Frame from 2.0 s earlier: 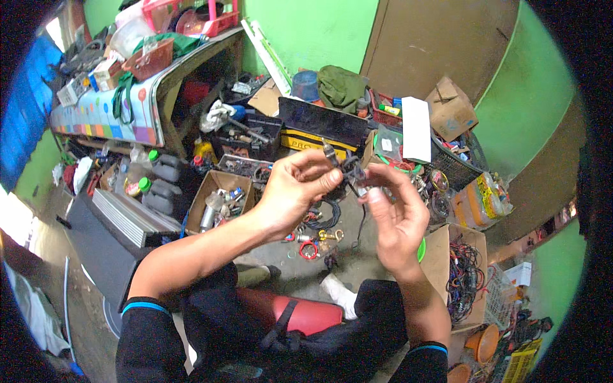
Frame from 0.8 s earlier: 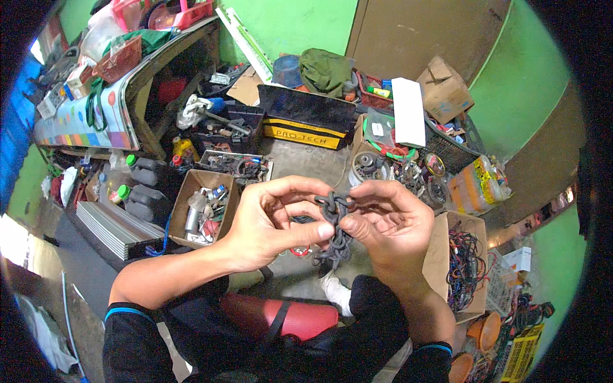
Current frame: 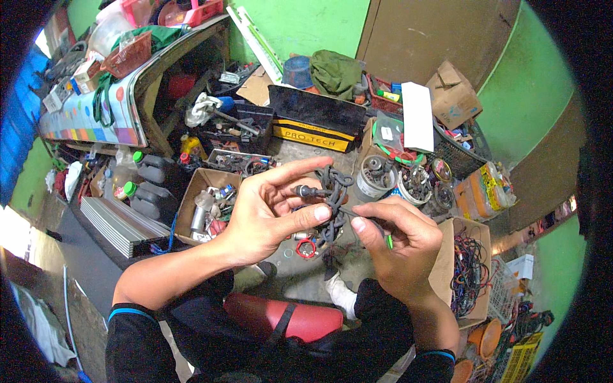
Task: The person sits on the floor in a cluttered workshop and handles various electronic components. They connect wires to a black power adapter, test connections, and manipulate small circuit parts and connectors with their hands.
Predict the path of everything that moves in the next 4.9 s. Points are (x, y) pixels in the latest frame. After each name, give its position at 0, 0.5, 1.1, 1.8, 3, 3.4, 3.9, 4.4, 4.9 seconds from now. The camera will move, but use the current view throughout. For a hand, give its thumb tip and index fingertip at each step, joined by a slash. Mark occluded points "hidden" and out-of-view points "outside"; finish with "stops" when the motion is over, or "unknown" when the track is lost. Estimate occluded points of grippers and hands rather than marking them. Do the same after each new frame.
tangled black cable with metal plug: (331, 203) (352, 211) (350, 211) (341, 188) (342, 191) (347, 199) (344, 198) (333, 184) (340, 186)
left hand: (327, 214)/(325, 162) (342, 234)/(341, 201) (343, 226)/(345, 202) (331, 205)/(329, 186) (333, 217)/(330, 201) (336, 227)/(333, 208) (334, 228)/(332, 208) (324, 213)/(319, 193) (325, 213)/(322, 193)
right hand: (358, 221)/(360, 209) (357, 233)/(362, 226) (358, 220)/(361, 213) (356, 216)/(358, 202) (354, 224)/(356, 213) (352, 224)/(355, 215) (353, 224)/(354, 214) (358, 227)/(362, 217) (354, 224)/(355, 216)

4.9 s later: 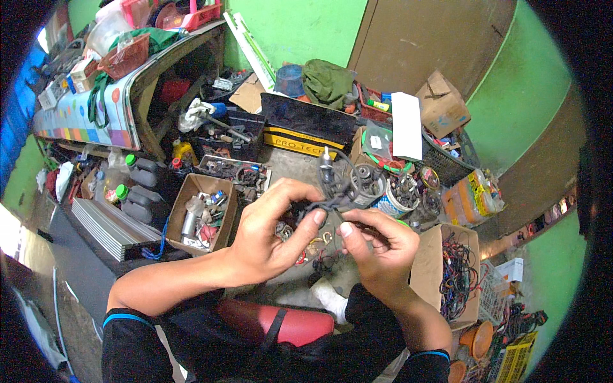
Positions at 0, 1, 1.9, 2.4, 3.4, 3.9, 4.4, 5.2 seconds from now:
tangled black cable with metal plug: (333, 191) (340, 204) (329, 234) (325, 252) (340, 240) (333, 246) (328, 251) (323, 241)
left hand: (319, 218)/(316, 198) (328, 233)/(326, 213) (298, 246)/(318, 223) (284, 260)/(308, 240) (315, 254)/(321, 234) (297, 245)/(321, 233) (299, 250)/(314, 241) (301, 239)/(309, 229)
right hand: (346, 228)/(347, 220) (343, 229)/(340, 221) (374, 221)/(381, 210) (423, 191)/(417, 195) (363, 235)/(351, 224) (404, 199)/(394, 177) (389, 204)/(384, 199) (389, 204)/(377, 199)

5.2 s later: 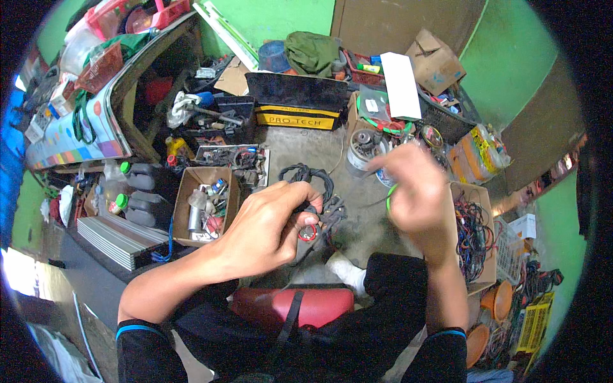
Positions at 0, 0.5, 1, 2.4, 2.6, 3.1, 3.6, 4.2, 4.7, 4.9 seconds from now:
tangled black cable with metal plug: (329, 216) (332, 212) (316, 182) (331, 205) (326, 201) (320, 199) (310, 196) (311, 199) (315, 200) (333, 194)
left hand: (305, 218)/(312, 205) (306, 215)/(314, 202) (307, 193)/(300, 181) (325, 227)/(318, 181) (328, 227)/(317, 192) (323, 220)/(320, 189) (315, 216)/(311, 186) (321, 215)/(319, 189) (297, 213)/(321, 172) (306, 225)/(334, 182)
right hand: (396, 167)/(382, 164) (358, 205)/(340, 193) (385, 173)/(385, 155) (352, 202)/(348, 189) (347, 206)/(342, 190) (349, 204)/(346, 185) (354, 196)/(348, 187) (352, 199)/(345, 186) (335, 219)/(333, 196) (341, 210)/(344, 184)

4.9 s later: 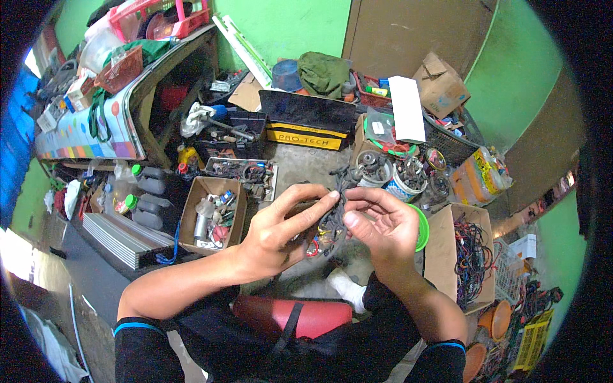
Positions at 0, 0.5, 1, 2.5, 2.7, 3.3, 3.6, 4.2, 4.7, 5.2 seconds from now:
tangled black cable with metal plug: (337, 206) (338, 198) (283, 173) (282, 155) (296, 170) (292, 166) (304, 170) (293, 164) (296, 164) (300, 184)
left hand: (311, 234)/(338, 196) (332, 217)/(326, 201) (284, 165)/(275, 166) (285, 160)/(277, 161) (299, 176)/(289, 178) (298, 169)/(289, 174) (304, 179)/(294, 180) (298, 168)/(286, 173) (298, 174)/(286, 176) (300, 192)/(291, 189)
right hand: (344, 220)/(347, 198) (341, 223)/(338, 204) (351, 244)/(330, 228) (407, 196)/(396, 182) (362, 230)/(357, 185) (470, 172)/(455, 172) (371, 195)/(376, 164) (496, 175)/(477, 178) (357, 200)/(365, 179) (461, 179)/(440, 180)

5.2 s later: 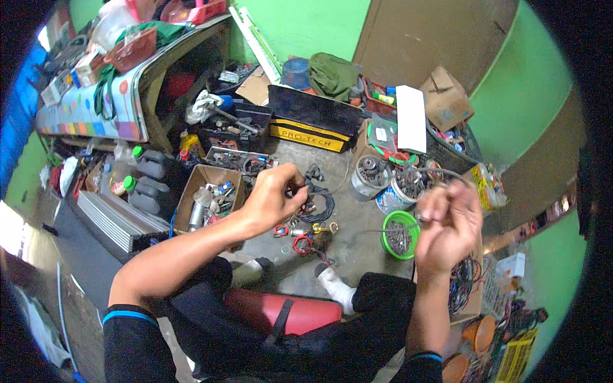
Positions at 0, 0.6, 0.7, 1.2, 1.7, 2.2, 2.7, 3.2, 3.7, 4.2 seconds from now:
tangled black cable with metal plug: (311, 179) (303, 155) (305, 153) (324, 172) (347, 184) (346, 188) (346, 180) (341, 171) (327, 161) (332, 175)
left hand: (307, 188)/(299, 184) (304, 161)/(294, 155) (309, 165)/(295, 148) (322, 171)/(314, 163) (336, 190)/(336, 180) (335, 191)/(338, 187) (333, 190)/(335, 184) (328, 183)/(330, 174) (320, 176)/(324, 166) (330, 194)/(330, 178)
right hand: (464, 190)/(444, 189) (376, 195)/(377, 187) (356, 199)/(360, 184) (322, 209)/(319, 202) (348, 199)/(346, 191) (345, 206)/(354, 192) (347, 194)/(346, 185) (346, 198)/(339, 194) (355, 192)/(350, 188) (351, 198)/(345, 190)

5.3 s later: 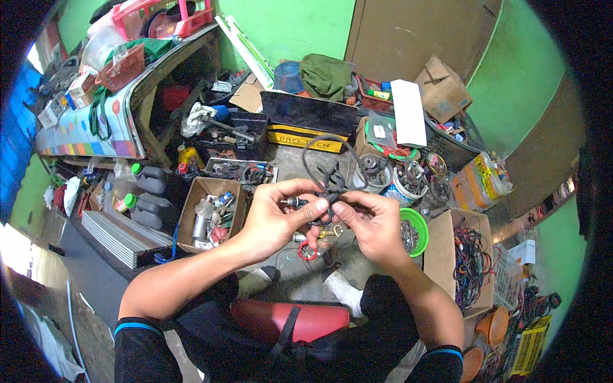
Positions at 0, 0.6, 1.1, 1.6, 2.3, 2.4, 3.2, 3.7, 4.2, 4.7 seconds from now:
tangled black cable with metal plug: (330, 184) (313, 166) (334, 183) (332, 177) (314, 168) (315, 169) (333, 190) (333, 193) (329, 191) (338, 231)
left hand: (321, 200)/(324, 190) (313, 187)/(313, 177) (327, 204)/(327, 193) (322, 196)/(322, 184) (311, 187)/(311, 177) (313, 189)/(313, 176) (326, 205)/(325, 196) (328, 208)/(328, 201) (324, 201)/(324, 197) (325, 244)/(330, 230)
right hand: (335, 207)/(332, 201) (336, 209)/(334, 202) (338, 205)/(336, 197) (337, 205)/(334, 196) (342, 204)/(337, 197) (343, 202)/(338, 196) (340, 212)/(336, 209) (342, 211)/(338, 207) (339, 217)/(335, 214) (336, 212)/(343, 211)

